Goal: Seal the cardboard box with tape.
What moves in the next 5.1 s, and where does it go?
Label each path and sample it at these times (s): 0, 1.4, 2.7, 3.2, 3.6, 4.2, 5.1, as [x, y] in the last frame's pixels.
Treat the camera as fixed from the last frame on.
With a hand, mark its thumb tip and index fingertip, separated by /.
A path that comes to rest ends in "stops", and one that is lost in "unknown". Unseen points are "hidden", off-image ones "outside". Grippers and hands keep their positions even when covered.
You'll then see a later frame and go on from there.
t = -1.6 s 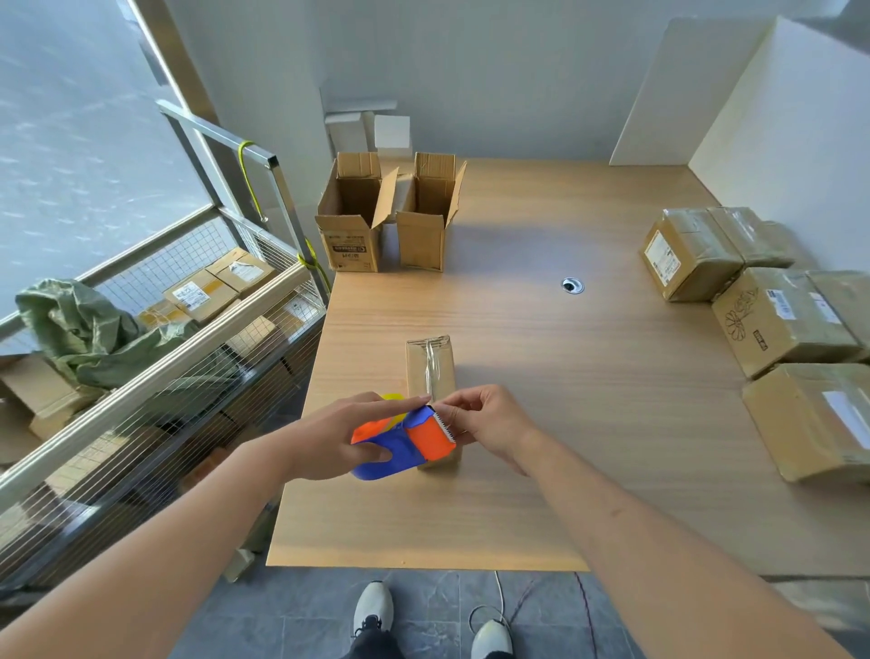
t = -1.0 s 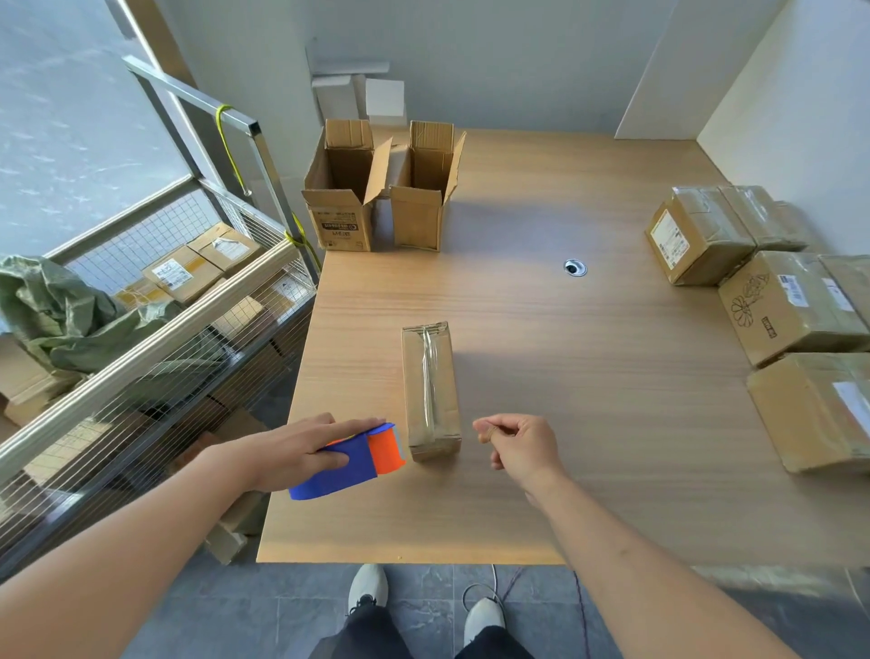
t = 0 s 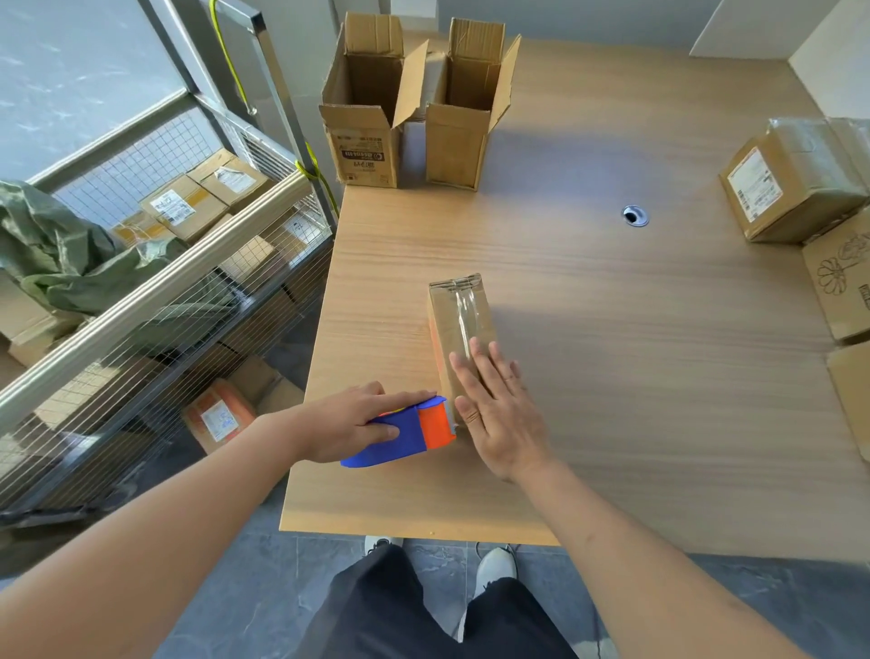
blue and orange tape dispenser: [400, 432] [356, 410] [337, 374] [341, 396] [348, 423] [330, 407] [342, 409]
narrow taped cardboard box: [464, 342] [474, 350] [421, 322] [421, 322] [421, 322] [421, 322] [406, 322]
left hand: [397, 420]/[433, 384] [361, 398]/[383, 350] [316, 394]/[360, 341] [320, 416]/[365, 362] [341, 415]/[375, 366] [331, 388]/[366, 358] [336, 394]/[370, 360]
right hand: [464, 393]/[460, 353] [518, 407]/[458, 349] [371, 365]/[374, 357] [387, 377]/[387, 381] [416, 383]/[407, 384] [480, 365]/[475, 373] [402, 371]/[408, 327]

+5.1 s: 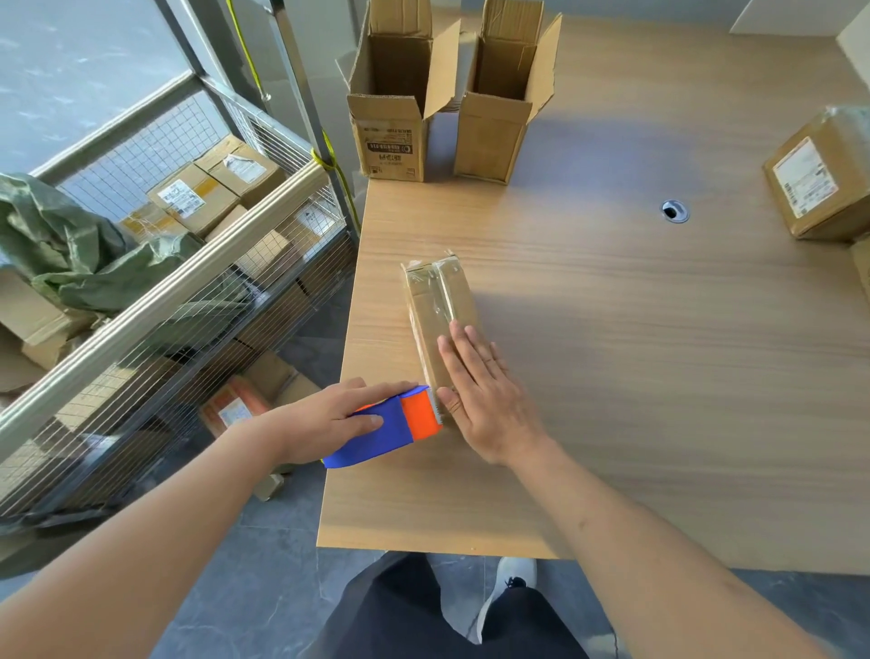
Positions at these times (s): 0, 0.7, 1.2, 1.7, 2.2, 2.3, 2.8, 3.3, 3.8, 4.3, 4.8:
blue and orange tape dispenser: [383, 427] [372, 440] [365, 425] [414, 380] [424, 376] [419, 365] [391, 381] stops
narrow taped cardboard box: [443, 330] [441, 330] [442, 325] [478, 327] [482, 335] [483, 337] [485, 331] [486, 333] [502, 328] [511, 332] [525, 339]
left hand: [377, 412]/[413, 377] [378, 416]/[401, 385] [373, 397]/[382, 388] [429, 385]/[408, 337] [431, 379]/[427, 340] [447, 388]/[450, 357] [482, 414]/[481, 395] [476, 414]/[481, 388] [491, 402]/[495, 381] [511, 405]/[515, 378] [518, 414]/[533, 384]
right hand: [443, 386]/[448, 338] [432, 393]/[443, 334] [434, 395]/[442, 332] [453, 402]/[480, 336] [453, 431]/[481, 328] [463, 430]/[486, 325] [487, 410]/[487, 342] [490, 410]/[499, 347] [536, 405]/[523, 382] [554, 398]/[540, 380] [577, 401]/[571, 391]

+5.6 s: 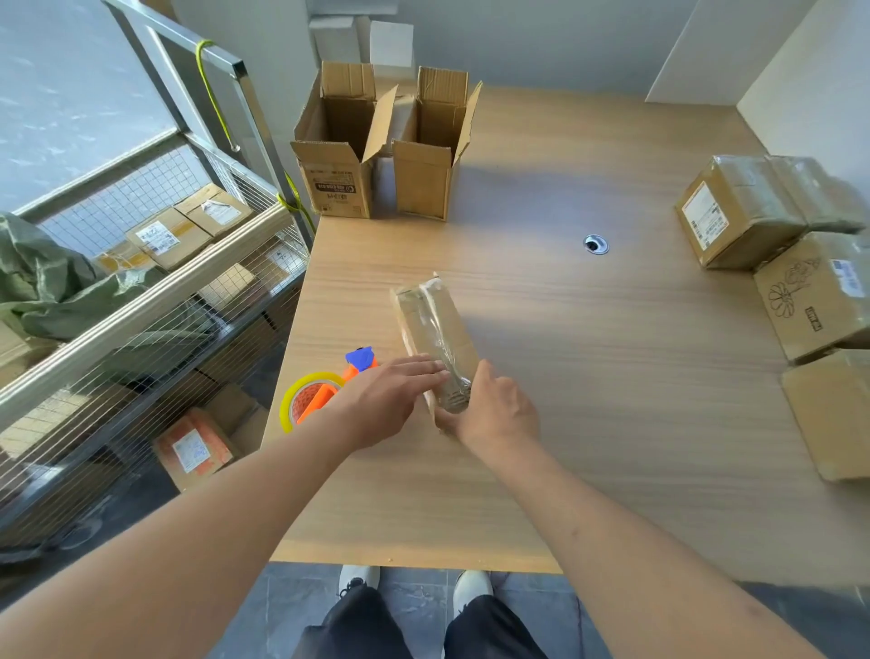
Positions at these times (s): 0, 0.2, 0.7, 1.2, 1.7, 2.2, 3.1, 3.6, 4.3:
narrow taped cardboard box: [438, 347] [440, 366] [471, 414] [464, 394] [469, 391] [466, 390] [472, 383] [462, 377] [458, 373]
left hand: [400, 393]/[441, 370] [414, 387]/[440, 353] [429, 393]/[458, 378] [449, 446]/[449, 387] [461, 456]/[459, 380] [456, 455]/[453, 382] [476, 466]/[468, 376] [422, 419]/[464, 373] [404, 401]/[417, 346]
right hand: [433, 411]/[483, 381] [466, 420]/[502, 371] [542, 404]/[516, 361] [462, 415]/[469, 361] [474, 464]/[470, 391] [483, 447]/[475, 393] [514, 442]/[521, 405] [455, 453]/[485, 398] [441, 444]/[472, 369]

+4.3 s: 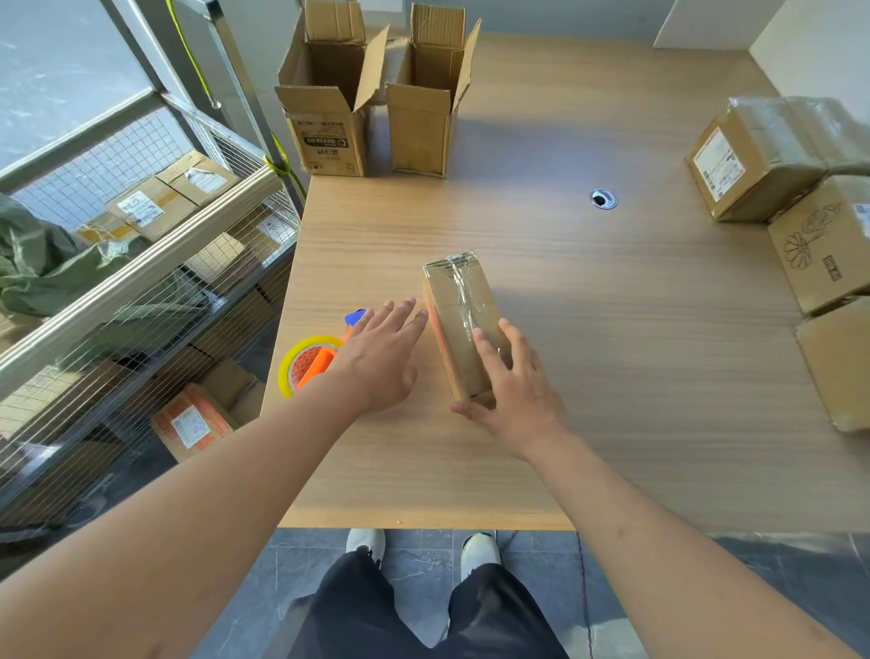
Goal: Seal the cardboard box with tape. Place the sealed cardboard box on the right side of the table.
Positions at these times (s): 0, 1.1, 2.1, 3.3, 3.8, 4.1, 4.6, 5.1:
narrow taped cardboard box: [466, 329] [504, 259] outside [816, 227] [810, 231] [791, 236] stops
left hand: [409, 361]/[421, 303] [438, 239]/[441, 197] outside [772, 228]/[757, 207] [781, 235]/[765, 214] [809, 222]/[789, 199] outside [805, 61]/[760, 11]
right hand: [450, 403]/[481, 324] [467, 275]/[520, 200] outside [801, 243]/[827, 204] [802, 256]/[829, 221] [831, 237]/[833, 205] outside [867, 25]/[819, 35]

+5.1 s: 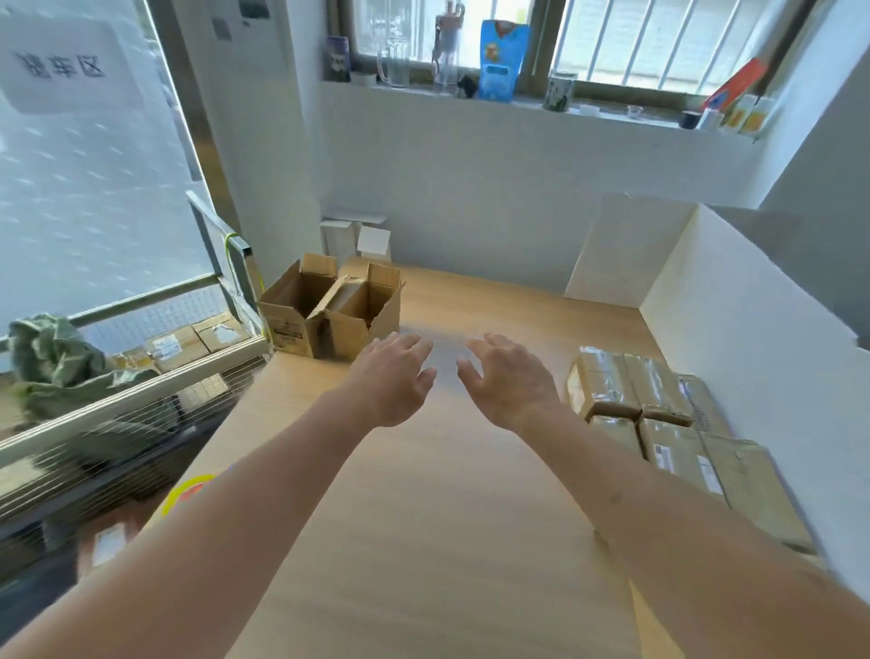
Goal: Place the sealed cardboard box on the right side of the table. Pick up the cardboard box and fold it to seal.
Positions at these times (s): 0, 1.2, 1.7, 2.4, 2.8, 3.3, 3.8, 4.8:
plain cardboard box with white side label: [364, 310] [364, 310] [370, 312] [337, 390] [343, 439] [342, 479] [340, 483] [322, 488]
left hand: [435, 367]/[432, 336] [298, 321]/[304, 308] [297, 330]/[302, 318] [265, 397]/[283, 376] [266, 428]/[296, 392] [318, 455]/[325, 390] [288, 523]/[320, 444] [249, 473]/[256, 452]
right hand: [463, 356]/[472, 350] [323, 326]/[332, 319] [337, 332]/[336, 325] [325, 411]/[316, 406] [361, 457]/[355, 456] [385, 474]/[371, 449] [383, 478]/[384, 416] [335, 483]/[359, 458]

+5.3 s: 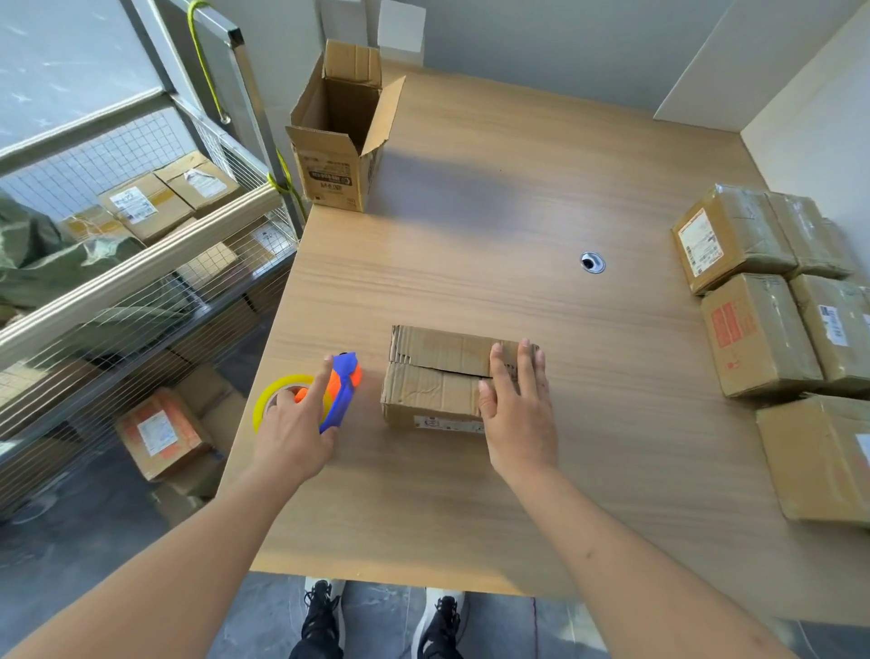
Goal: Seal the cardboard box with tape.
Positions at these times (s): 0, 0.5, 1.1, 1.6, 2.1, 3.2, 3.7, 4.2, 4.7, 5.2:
blue and orange tape dispenser: [310, 397] [371, 366] [403, 386] [403, 387] [405, 398] [406, 397] [408, 401] [325, 397] [278, 407] [285, 410]
plain cardboard box with white side label: [455, 380] [417, 415] [437, 425] [437, 425] [437, 425] [437, 425] [428, 426] [415, 413] [404, 409] [417, 408]
left hand: [337, 426]/[321, 352] [359, 407]/[398, 322] [380, 421]/[447, 371] [394, 422]/[448, 370] [417, 423]/[442, 373] [413, 423]/[442, 378] [418, 420]/[453, 378] [338, 378]/[379, 360] [289, 392]/[322, 378] [289, 395]/[316, 386]
right hand: [490, 379]/[501, 349] [453, 405]/[456, 366] [494, 386]/[468, 356] [466, 382]/[456, 381] [483, 397]/[474, 399] [490, 402]/[507, 394] [478, 382]/[464, 355] [472, 378]/[471, 347] [466, 385]/[473, 343] [378, 383]/[416, 339]

